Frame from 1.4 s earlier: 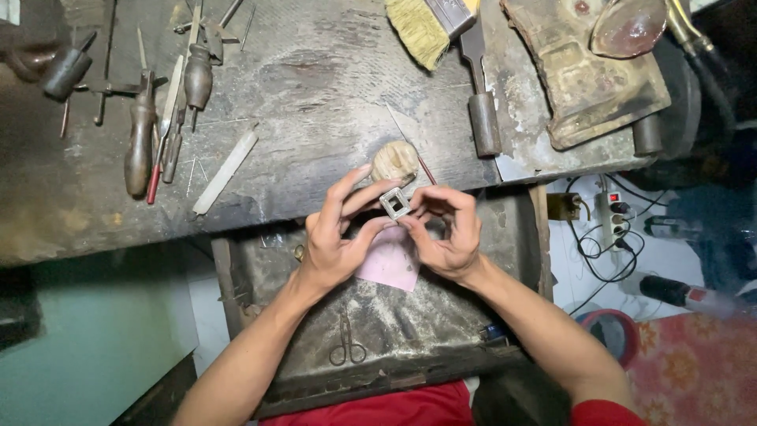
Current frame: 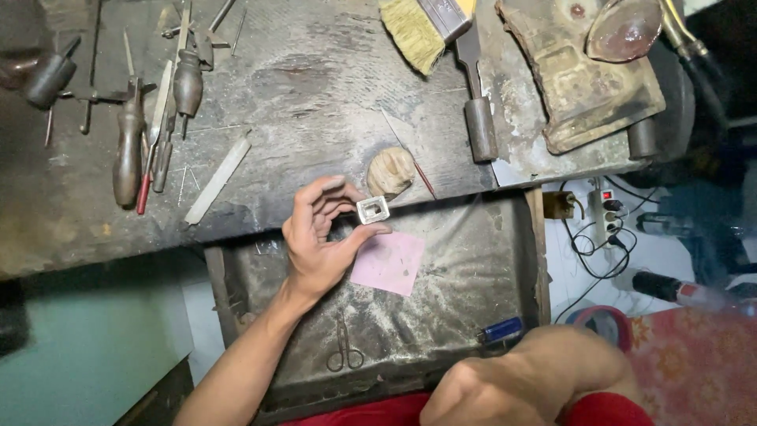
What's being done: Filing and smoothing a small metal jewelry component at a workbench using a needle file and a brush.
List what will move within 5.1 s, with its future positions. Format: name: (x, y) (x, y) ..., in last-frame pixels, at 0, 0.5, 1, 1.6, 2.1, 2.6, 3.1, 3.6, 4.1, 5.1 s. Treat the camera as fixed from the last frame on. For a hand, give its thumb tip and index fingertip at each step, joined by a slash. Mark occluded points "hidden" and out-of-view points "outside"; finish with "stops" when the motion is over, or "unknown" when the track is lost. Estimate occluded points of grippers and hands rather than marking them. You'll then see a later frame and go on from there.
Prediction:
square-topped silver metal ring: (373, 211) (380, 212) (398, 216) (394, 217) (391, 219) (388, 224) (386, 227) (386, 224) (372, 206) (353, 192)
left hand: (388, 229)/(338, 180) (383, 224)/(344, 181) (395, 230)/(370, 191) (396, 230)/(369, 184) (389, 230)/(360, 185) (397, 236)/(372, 193) (403, 238)/(388, 207) (399, 234)/(385, 204) (379, 211)/(360, 185) (447, 288)/(458, 266)

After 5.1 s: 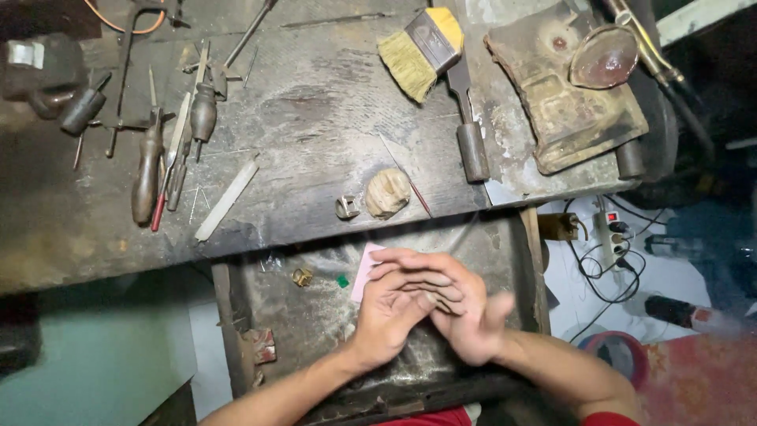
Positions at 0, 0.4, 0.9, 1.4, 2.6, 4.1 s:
square-topped silver metal ring: (347, 207) (347, 207) (379, 215) (398, 228) (395, 233) (394, 234)
left hand: (440, 300)/(450, 279) (307, 234)/(393, 196) (373, 227)/(370, 202) (394, 238)/(391, 215) (394, 243)/(389, 221) (387, 245)/(378, 214)
right hand: (503, 294)/(407, 272) (394, 347)/(357, 297) (410, 237)/(417, 215) (404, 237)/(410, 215) (403, 240)/(408, 218) (400, 242)/(406, 222)

